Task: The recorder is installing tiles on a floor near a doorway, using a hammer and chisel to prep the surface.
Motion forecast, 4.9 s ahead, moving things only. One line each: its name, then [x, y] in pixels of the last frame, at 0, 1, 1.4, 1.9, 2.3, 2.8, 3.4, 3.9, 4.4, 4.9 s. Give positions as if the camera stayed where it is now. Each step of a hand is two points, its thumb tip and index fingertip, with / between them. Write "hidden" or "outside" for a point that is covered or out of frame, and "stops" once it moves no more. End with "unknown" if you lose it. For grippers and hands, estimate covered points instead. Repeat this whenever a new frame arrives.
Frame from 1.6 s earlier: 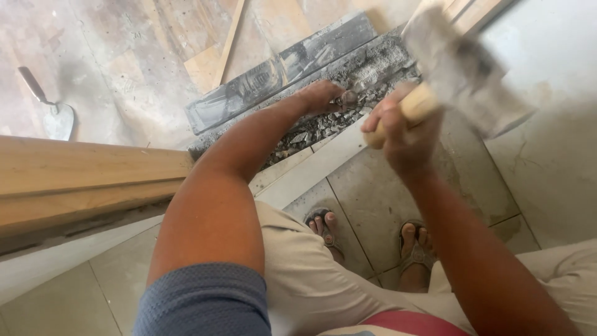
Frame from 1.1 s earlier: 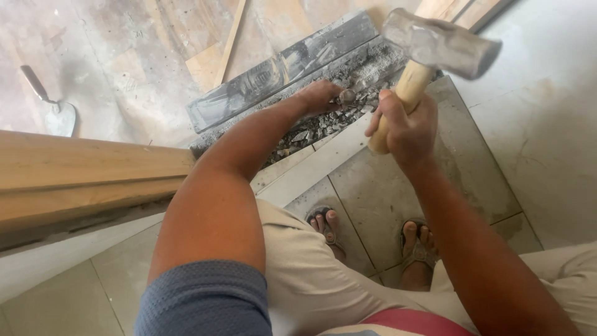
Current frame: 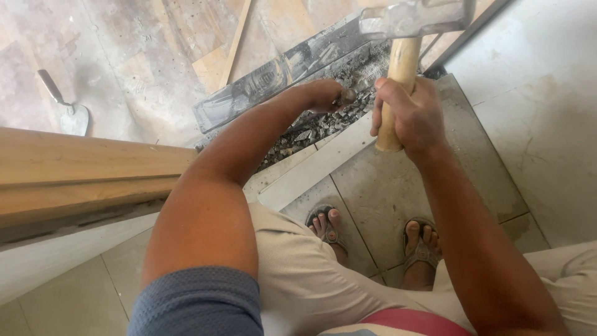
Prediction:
short sledgehammer with wooden handle: [406, 49] [471, 88] [406, 92] [386, 101] [402, 117] [389, 72] [399, 66] [395, 76] [399, 59] [419, 79]
steel chisel: [346, 96] [350, 100] [348, 107] [342, 106] [343, 104] [339, 88] [329, 94] [332, 98] [331, 103] [333, 106]
left hand: [339, 108]/[340, 108] [343, 111]/[343, 111] [341, 118]/[346, 116] [335, 120]/[341, 118] [332, 117]/[340, 115] [338, 106]/[340, 107] [324, 113]/[328, 112] [327, 115]/[329, 115] [326, 119]/[328, 118] [327, 122]/[331, 120]
right hand: [380, 85]/[376, 96] [420, 98]/[413, 105] [378, 105]/[379, 117] [368, 129]/[372, 138] [375, 121]/[366, 140] [359, 94]/[364, 101] [363, 92]/[366, 101] [358, 96]/[359, 106] [367, 88]/[372, 81] [376, 98]/[373, 101]

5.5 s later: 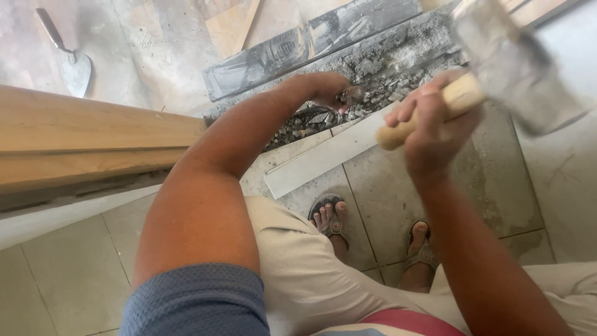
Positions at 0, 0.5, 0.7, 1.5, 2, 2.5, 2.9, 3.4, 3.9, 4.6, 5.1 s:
short sledgehammer with wooden handle: [483, 84] [474, 75] [393, 102] [430, 60] [401, 66] [377, 84] [378, 55] [400, 46] [357, 45] [403, 33] [451, 44]
steel chisel: [352, 95] [351, 94] [349, 93] [346, 89] [348, 80] [339, 93] [318, 70] [314, 71] [314, 76] [320, 83] [325, 92]
left hand: [341, 112]/[345, 108] [339, 112]/[342, 109] [339, 109]/[343, 107] [338, 105]/[345, 104] [340, 102]/[349, 100] [333, 111]/[336, 112] [318, 94]/[320, 95] [312, 96]/[317, 94] [312, 97]/[316, 97] [313, 101]/[317, 103] [318, 108]/[320, 108]
right hand: [424, 90]/[425, 88] [413, 96]/[413, 95] [368, 116]/[368, 122] [406, 83]/[403, 82] [382, 92]/[380, 94] [362, 105]/[364, 111] [359, 83]/[356, 84] [364, 85]/[361, 89] [345, 90]/[339, 60] [359, 74]/[363, 61] [383, 83]/[382, 84]

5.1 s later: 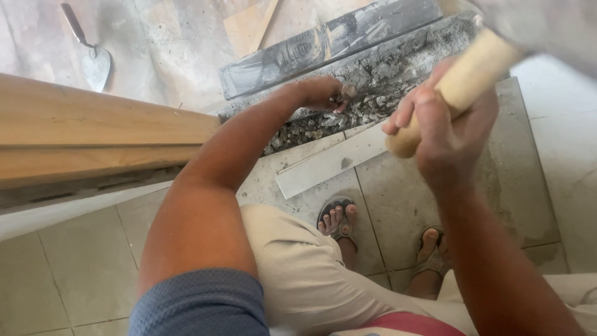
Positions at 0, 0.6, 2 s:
short sledgehammer with wooden handle: [496, 51] [517, 93] [495, 135]
steel chisel: [346, 92] [345, 103] [348, 182]
left hand: [338, 108]/[340, 109] [336, 118]/[342, 113] [346, 198]/[342, 191]
right hand: [419, 89]/[417, 90] [432, 104]/[429, 106] [489, 164]/[514, 168]

